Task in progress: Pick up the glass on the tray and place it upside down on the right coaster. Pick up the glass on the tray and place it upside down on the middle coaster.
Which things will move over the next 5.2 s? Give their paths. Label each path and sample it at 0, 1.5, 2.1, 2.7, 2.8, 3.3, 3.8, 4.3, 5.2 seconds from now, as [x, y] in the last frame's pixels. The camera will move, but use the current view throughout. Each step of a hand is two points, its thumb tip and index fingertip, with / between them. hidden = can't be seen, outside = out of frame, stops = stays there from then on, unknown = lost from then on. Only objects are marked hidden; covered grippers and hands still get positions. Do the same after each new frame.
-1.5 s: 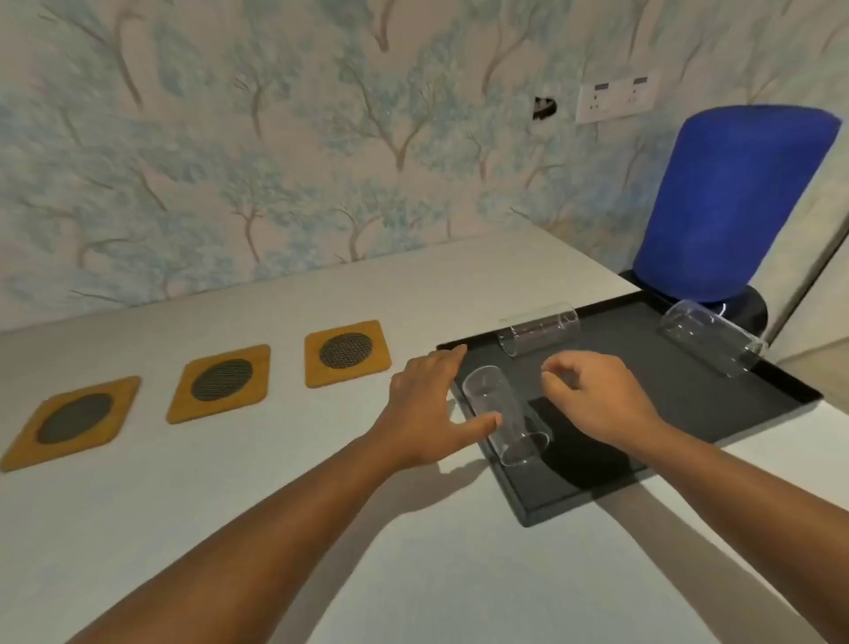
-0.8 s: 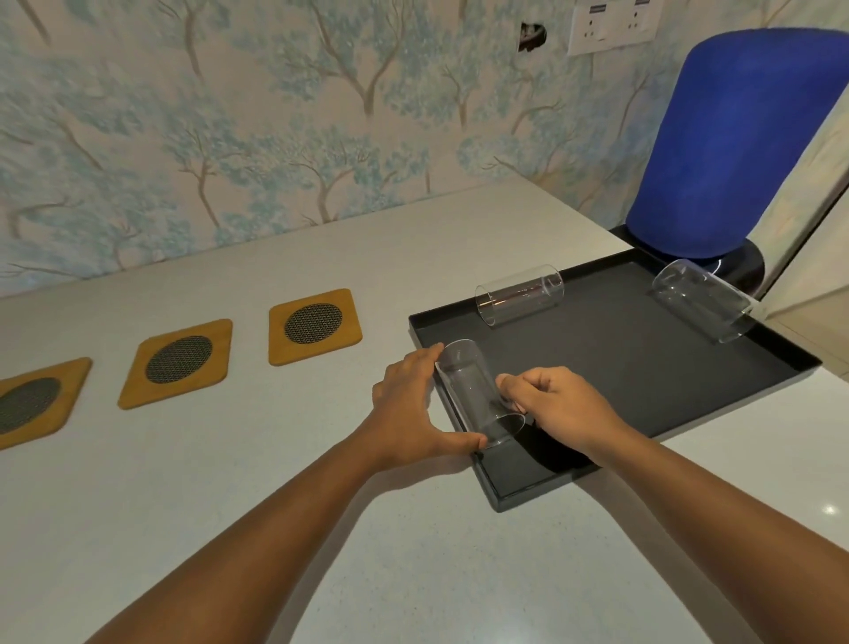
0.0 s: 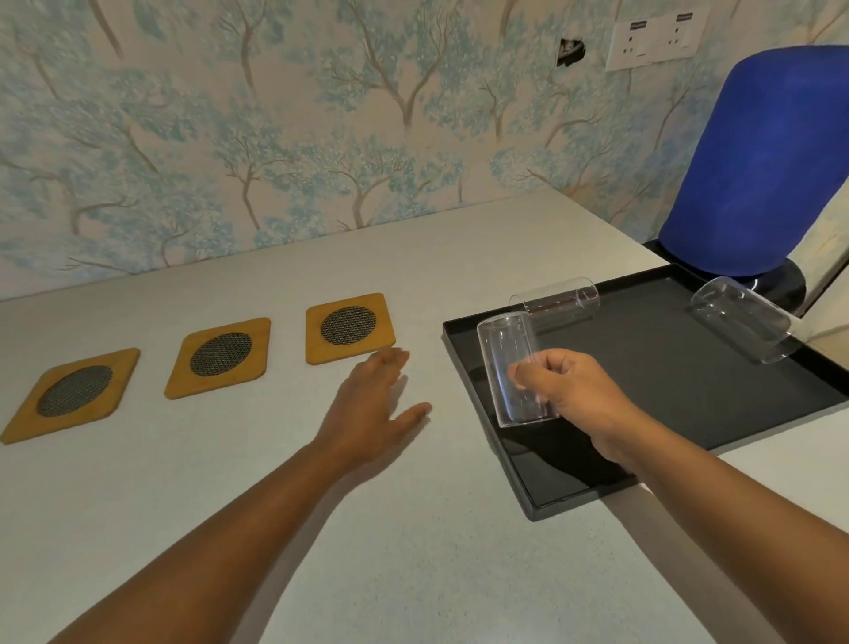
clear drinking glass: [515, 369] [342, 294] stops
left hand: [425, 403]/[398, 349] [295, 377]/[308, 356] [297, 377]/[309, 356] [298, 377]/[307, 356] [298, 377]/[308, 356] [298, 376]/[308, 355] [304, 380]/[311, 365] [465, 347]/[452, 323] [470, 353]/[455, 321]
right hand: [508, 365]/[515, 382] [332, 312]/[352, 281] [333, 327]/[353, 284] [333, 327]/[356, 283] [334, 327]/[355, 283] [334, 327]/[356, 282] [367, 330]/[385, 274] [517, 316]/[508, 268] [563, 331]/[549, 286]

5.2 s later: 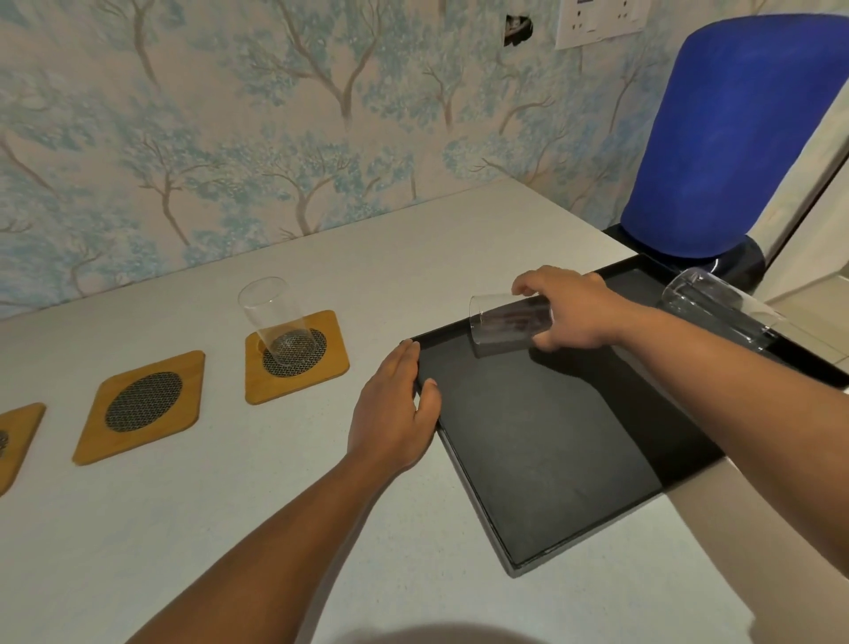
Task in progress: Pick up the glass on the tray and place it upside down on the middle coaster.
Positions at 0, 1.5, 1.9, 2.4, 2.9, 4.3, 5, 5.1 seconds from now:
clear drinking glass: [515, 323] [124, 390] [118, 371] [119, 373] [129, 371] [125, 371] [117, 373] [111, 373]
left hand: [431, 379]/[413, 341] [36, 504]/[44, 472] [71, 482]/[91, 459] [66, 478]/[90, 453] stops
right hand: [531, 342]/[513, 292] [83, 398]/[163, 356] [86, 378]/[135, 333] [80, 392]/[133, 330] [117, 425]/[156, 354] [120, 417]/[158, 364] [107, 423]/[158, 358] [99, 426]/[162, 349]

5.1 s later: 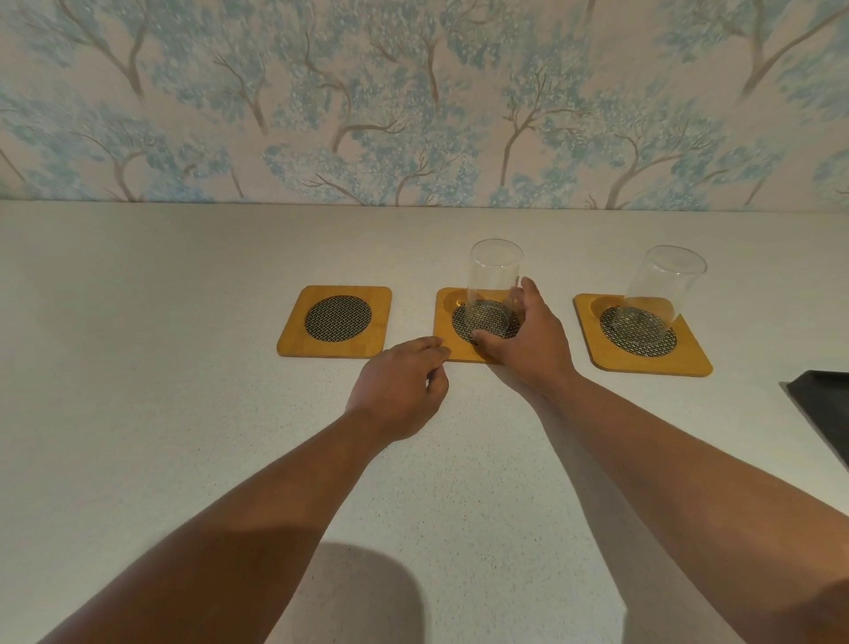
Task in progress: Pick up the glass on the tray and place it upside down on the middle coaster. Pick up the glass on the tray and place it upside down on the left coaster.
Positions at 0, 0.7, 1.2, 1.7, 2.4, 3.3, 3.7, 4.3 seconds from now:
clear drinking glass: hidden hidden outside outside outside [489, 354] [333, 300] [304, 278]
left hand: [440, 367]/[448, 351] [523, 393]/[533, 373] outside outside outside [357, 407]/[360, 385] [294, 362]/[296, 347] [296, 356]/[294, 341]
right hand: [469, 332]/[519, 280] [577, 385]/[627, 316] outside outside outside [452, 379]/[484, 322] [331, 333]/[366, 279] [308, 311]/[344, 260]

